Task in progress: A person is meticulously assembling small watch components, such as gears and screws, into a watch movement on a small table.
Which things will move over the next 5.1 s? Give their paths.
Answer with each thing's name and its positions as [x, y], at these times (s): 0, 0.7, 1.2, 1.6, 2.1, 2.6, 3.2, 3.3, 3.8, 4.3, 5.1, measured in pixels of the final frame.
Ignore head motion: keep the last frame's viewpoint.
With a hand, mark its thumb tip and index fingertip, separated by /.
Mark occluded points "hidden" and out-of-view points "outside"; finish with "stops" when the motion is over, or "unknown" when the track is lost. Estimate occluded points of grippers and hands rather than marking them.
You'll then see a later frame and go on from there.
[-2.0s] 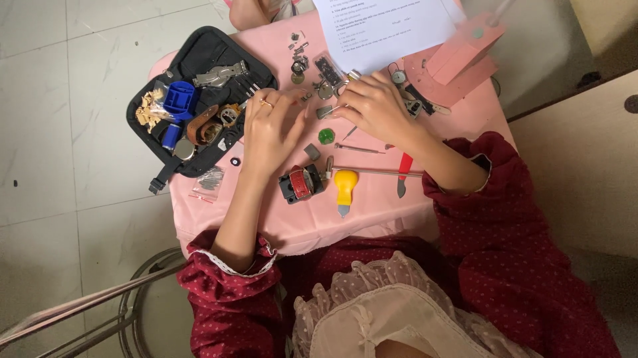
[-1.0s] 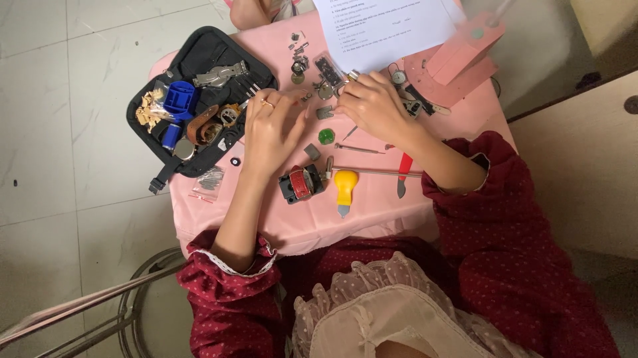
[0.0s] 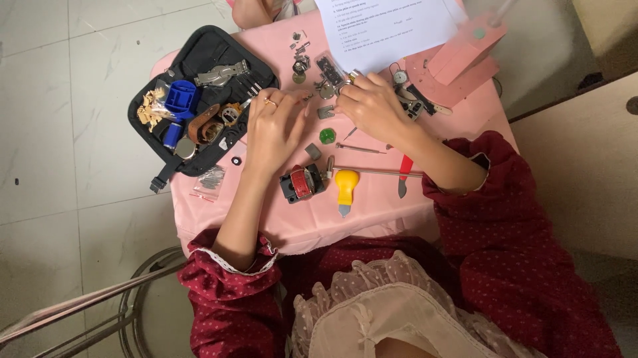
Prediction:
left hand: [305, 109]/[305, 100] [313, 125]/[313, 111] [318, 131]/[319, 116] [313, 129]/[315, 116] [313, 130]/[317, 115] [317, 130]/[318, 115] [322, 132]/[327, 113] [322, 133]/[327, 113] [321, 131]/[324, 112] [320, 140]/[319, 103] [322, 146]/[322, 105]
right hand: [330, 104]/[342, 104] [331, 104]/[340, 102] [333, 102]/[340, 101] [334, 104]/[344, 104] [337, 102]/[348, 102] [337, 101]/[348, 102] [336, 101]/[344, 101] [336, 101]/[345, 101] [338, 104]/[345, 103] [342, 118]/[350, 117] [343, 119]/[352, 117]

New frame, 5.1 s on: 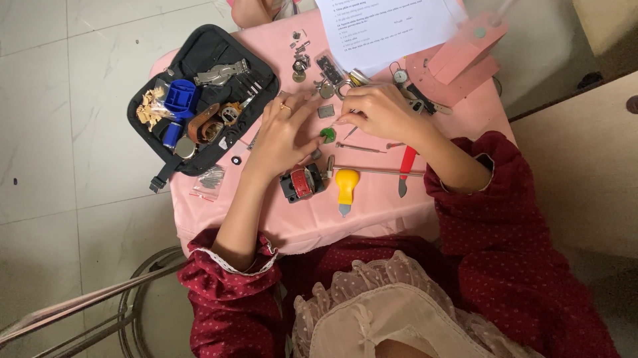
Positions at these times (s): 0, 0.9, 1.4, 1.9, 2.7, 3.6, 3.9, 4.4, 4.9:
metal tweezers: [344, 117] [345, 116] [346, 116] [346, 115] [346, 117] [346, 117] [346, 113] [350, 104] [356, 123]
right hand: [343, 118]/[352, 116] [344, 118]/[353, 116] [345, 118]/[353, 116] [343, 116]/[351, 114] [344, 119]/[352, 117] [347, 119]/[353, 117] [343, 116]/[349, 112] [343, 112]/[346, 107] [345, 135]/[344, 127]

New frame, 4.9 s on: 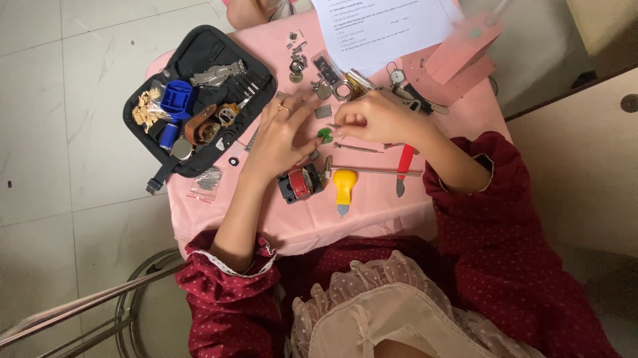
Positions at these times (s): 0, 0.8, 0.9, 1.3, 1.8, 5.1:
metal tweezers: [353, 123] [362, 152] stops
small silver precision screwdriver: [351, 130] [351, 130] [351, 130] [357, 123] [357, 116] hidden
right hand: [342, 135]/[342, 127] [342, 135]/[340, 133] [341, 121]/[341, 121] [360, 132]/[356, 126] [352, 121]/[347, 120] outside

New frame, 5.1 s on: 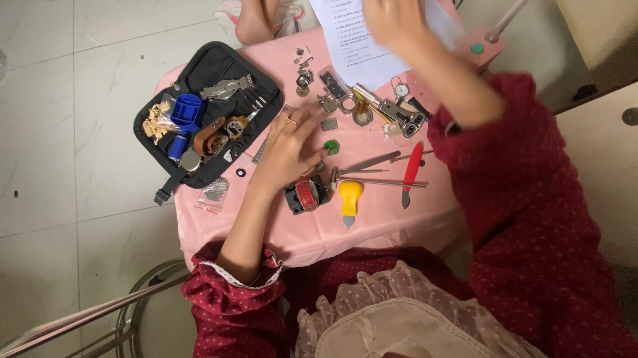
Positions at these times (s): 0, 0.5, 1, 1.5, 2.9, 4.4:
small silver precision screwdriver: hidden [353, 113] [355, 103] [346, 117] [339, 130] [340, 128]
left hand: [324, 155]/[326, 115] [322, 157]/[309, 93] [322, 157]/[310, 94] [322, 156]/[308, 93] [325, 157]/[314, 95] [326, 155]/[314, 95]
right hand: outside/[369, 8] [336, 120]/[339, 116] [343, 110]/[339, 107] [342, 118]/[337, 114] [336, 129]/[336, 134] [337, 128]/[339, 133]

